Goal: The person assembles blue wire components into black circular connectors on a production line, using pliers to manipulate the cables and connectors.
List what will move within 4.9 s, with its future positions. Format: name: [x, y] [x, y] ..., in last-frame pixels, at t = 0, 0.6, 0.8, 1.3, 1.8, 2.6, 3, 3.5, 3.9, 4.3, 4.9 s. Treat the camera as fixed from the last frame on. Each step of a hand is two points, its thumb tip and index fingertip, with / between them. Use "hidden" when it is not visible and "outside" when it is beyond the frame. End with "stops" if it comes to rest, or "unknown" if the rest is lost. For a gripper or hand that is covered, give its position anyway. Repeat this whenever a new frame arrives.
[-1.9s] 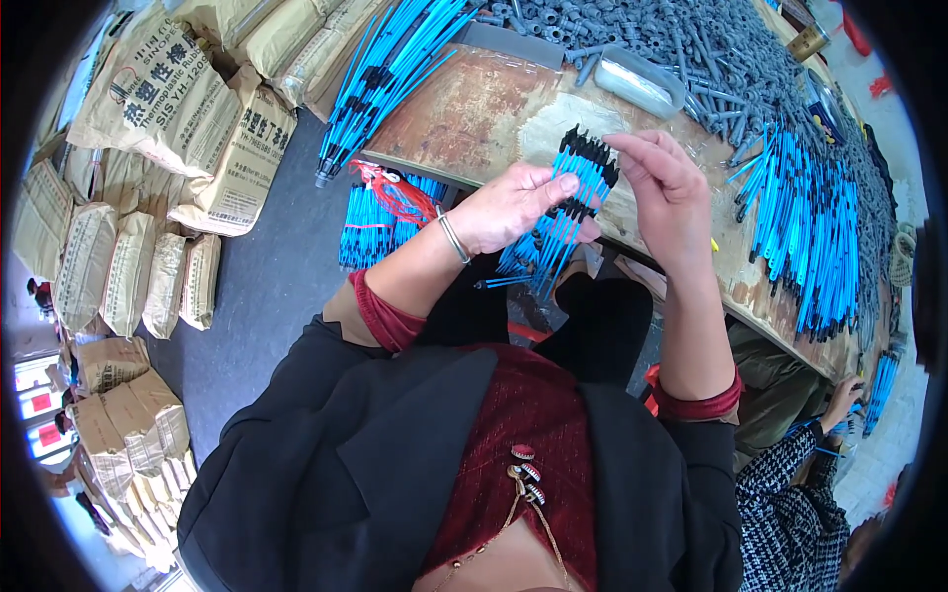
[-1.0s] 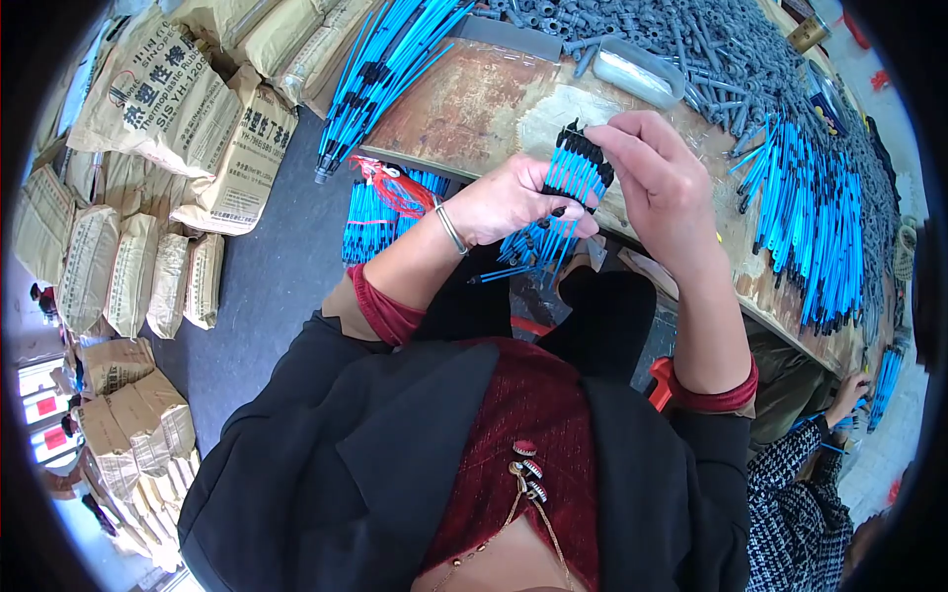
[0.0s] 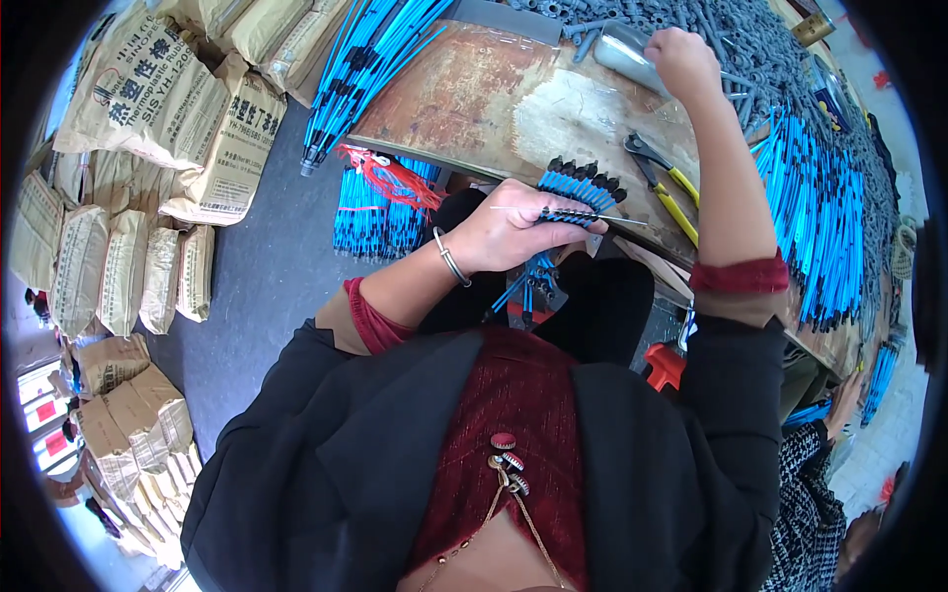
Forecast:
bundle of blue ribs with black connectors: [563, 222] [565, 207] [566, 206] [568, 205] [575, 210] [574, 209] [570, 206] stops
thin metal wire: [569, 215] [550, 194] [551, 193] [553, 191] [566, 201] [567, 199] [560, 192] [559, 186] [561, 189] [563, 191] [561, 183]
thin metal wire: hidden [641, 199] [636, 196] [634, 195] [645, 186] [636, 181] [636, 177] [635, 171] [635, 170] [633, 177] [626, 169]
right hand: [658, 47]/[659, 47] [672, 228]/[671, 207] [666, 221]/[664, 199] [664, 219]/[662, 197] [674, 223]/[667, 197] [657, 202]/[652, 183] unknown

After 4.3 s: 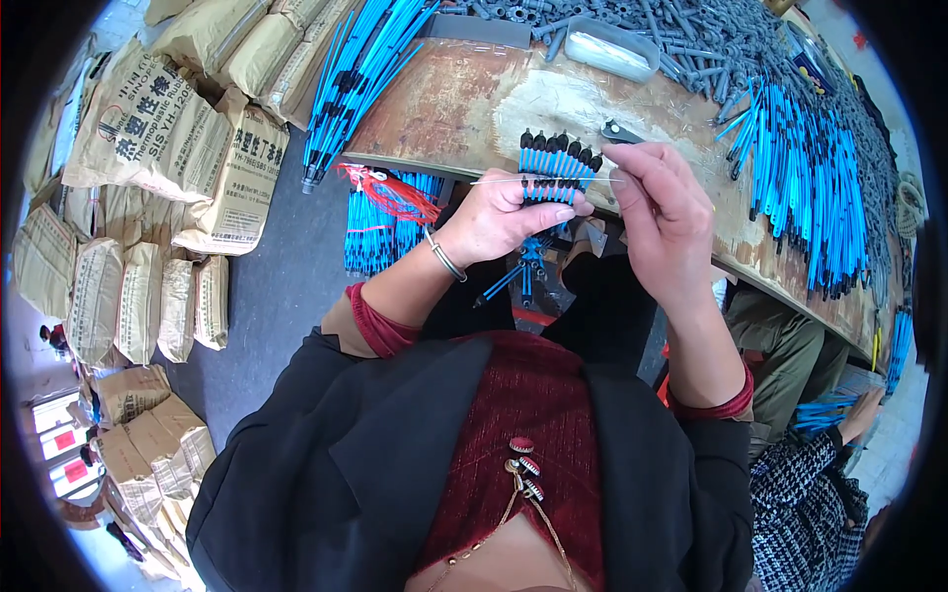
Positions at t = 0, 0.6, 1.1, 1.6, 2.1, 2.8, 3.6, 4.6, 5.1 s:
bundle of blue ribs with black connectors: [551, 192] [548, 189] [550, 191] [549, 197] [544, 190] [544, 189] [545, 194] [564, 198] [552, 123]
thin metal wire: [544, 181] [541, 173] [539, 177] [540, 184] [541, 175] [538, 177] [556, 187] [569, 187] [543, 286]
thin metal wire: [601, 154] [593, 146] [591, 151] [587, 160] [578, 153] [578, 150] [571, 156] [591, 152] [576, 258]
yellow-handled pliers: [624, 136] [624, 136] [624, 136] [624, 136] [624, 136] [624, 136] [624, 136] [624, 136] [666, 153]
left hand: [566, 214]/[579, 201] [565, 210]/[579, 198] [566, 211]/[580, 199] [564, 217]/[578, 205] [562, 211]/[576, 205] [561, 211]/[576, 204] [562, 221]/[580, 211] [579, 223]/[597, 208] [579, 79]/[585, 69]
right hand: [621, 177]/[612, 150] [624, 167]/[609, 143] [617, 173]/[607, 151] [615, 177]/[603, 152] [616, 170]/[594, 147] [613, 174]/[601, 143] [596, 184]/[583, 144] [647, 185]/[646, 145] [680, 189]/[695, 160]

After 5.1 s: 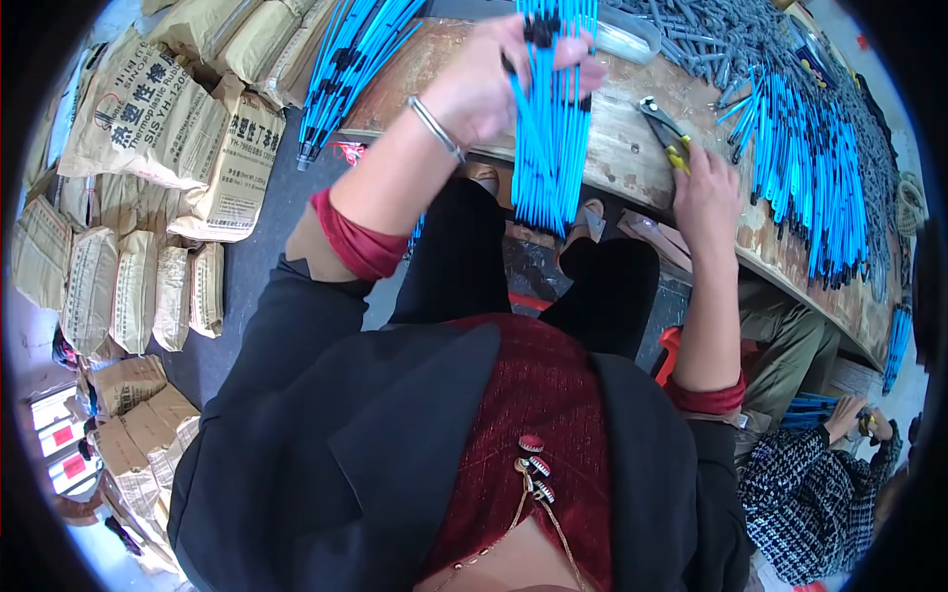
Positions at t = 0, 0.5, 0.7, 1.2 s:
bundle of blue ribs with black connectors: [554, 96] [555, 256] [560, 231] [562, 234]
thin metal wire: [543, 260] [506, 369] [511, 344] [525, 331]
thin metal wire: [578, 232] [554, 336] [568, 282] [577, 269]
left hand: [582, 52]/[587, 45] [547, 286]/[581, 276] [532, 277]/[555, 261] [551, 269]/[568, 255]
right hand: [682, 172]/[697, 143] [641, 20]/[648, 20] [624, 34]/[635, 38] [643, 89]/[640, 70]

